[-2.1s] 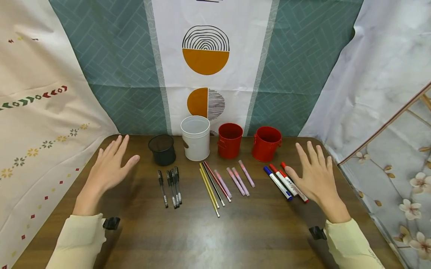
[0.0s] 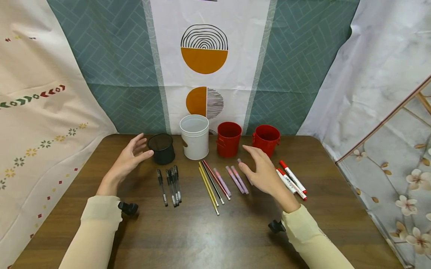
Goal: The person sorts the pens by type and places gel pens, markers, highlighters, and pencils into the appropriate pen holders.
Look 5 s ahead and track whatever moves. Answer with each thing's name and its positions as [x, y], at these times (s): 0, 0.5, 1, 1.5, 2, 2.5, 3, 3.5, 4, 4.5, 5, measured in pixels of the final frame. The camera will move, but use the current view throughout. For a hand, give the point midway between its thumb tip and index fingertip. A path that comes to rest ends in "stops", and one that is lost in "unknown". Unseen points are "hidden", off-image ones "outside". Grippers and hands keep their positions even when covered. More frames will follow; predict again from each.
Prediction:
left hand: [143, 142] [147, 143] [150, 144] [151, 145] stops
right hand: [239, 155] [232, 156] [226, 156] [218, 158] [216, 159] [207, 161] [186, 167] [176, 170] [168, 177] [160, 182] [157, 185]

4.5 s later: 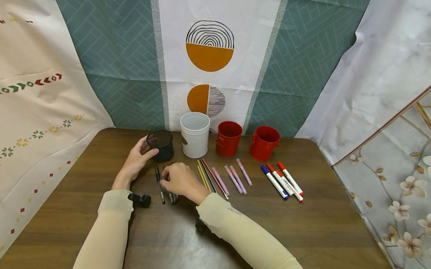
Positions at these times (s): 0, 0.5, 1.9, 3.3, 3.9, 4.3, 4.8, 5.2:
black gel pen: [160, 185] [160, 185] [166, 181] [174, 136] [170, 126] [164, 125] [164, 128] [164, 130]
right hand: [159, 180] [156, 182] [161, 179] [171, 137] [168, 127] [163, 125] [161, 128] [162, 130]

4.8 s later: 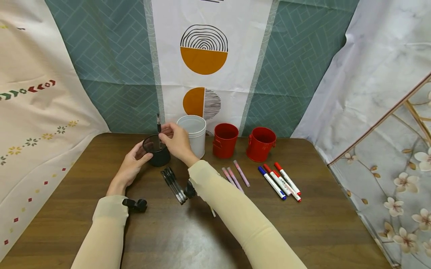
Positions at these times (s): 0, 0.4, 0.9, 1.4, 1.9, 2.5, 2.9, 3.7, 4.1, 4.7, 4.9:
black gel pen: [160, 132] [160, 133] [160, 135] [154, 144] stops
right hand: [157, 131] [158, 133] [158, 135] [159, 137] [163, 137] [173, 148] [174, 158] [169, 178] [168, 183] [169, 189] [170, 192]

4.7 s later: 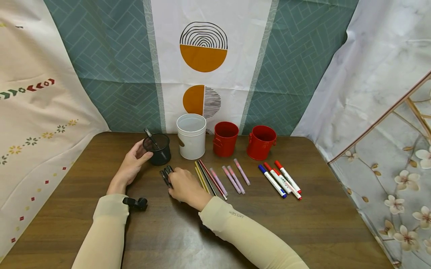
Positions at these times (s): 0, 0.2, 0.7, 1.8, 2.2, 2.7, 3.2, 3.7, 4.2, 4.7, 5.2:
black gel pen: [175, 183] [176, 182] [176, 181] [173, 178] [174, 167] [178, 151] [179, 138] [176, 130] [167, 126] [163, 128] [160, 132]
right hand: [169, 188] [170, 191] [168, 191] [169, 177] [172, 166] [176, 151] [177, 139] [173, 130] [165, 127] [161, 127] [158, 131]

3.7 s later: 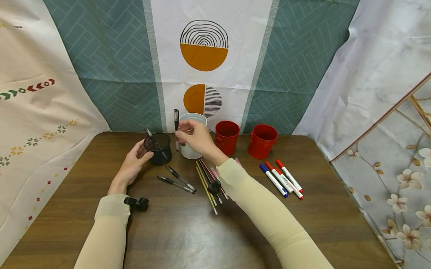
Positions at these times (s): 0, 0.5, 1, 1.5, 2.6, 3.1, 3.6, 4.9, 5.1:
black gel pen: [177, 130] [168, 126] [164, 128] [161, 132] [159, 143] [162, 142] stops
right hand: [174, 130] [165, 127] [161, 127] [159, 130] [158, 135] [160, 136] [166, 142] [172, 169] [172, 175]

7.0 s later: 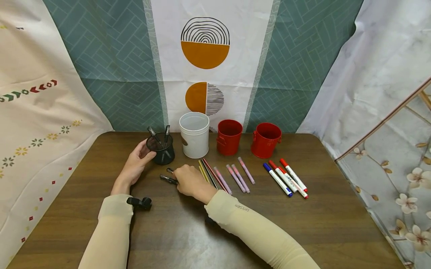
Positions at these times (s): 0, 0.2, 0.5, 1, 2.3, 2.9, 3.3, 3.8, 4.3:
black gel pen: [178, 184] [178, 182] [179, 176] [177, 170] [170, 135] [165, 126] [163, 128] [161, 131] [160, 132]
right hand: [176, 183] [175, 180] [176, 176] [174, 169] [168, 136] [163, 126] [160, 127] [159, 130] [158, 133]

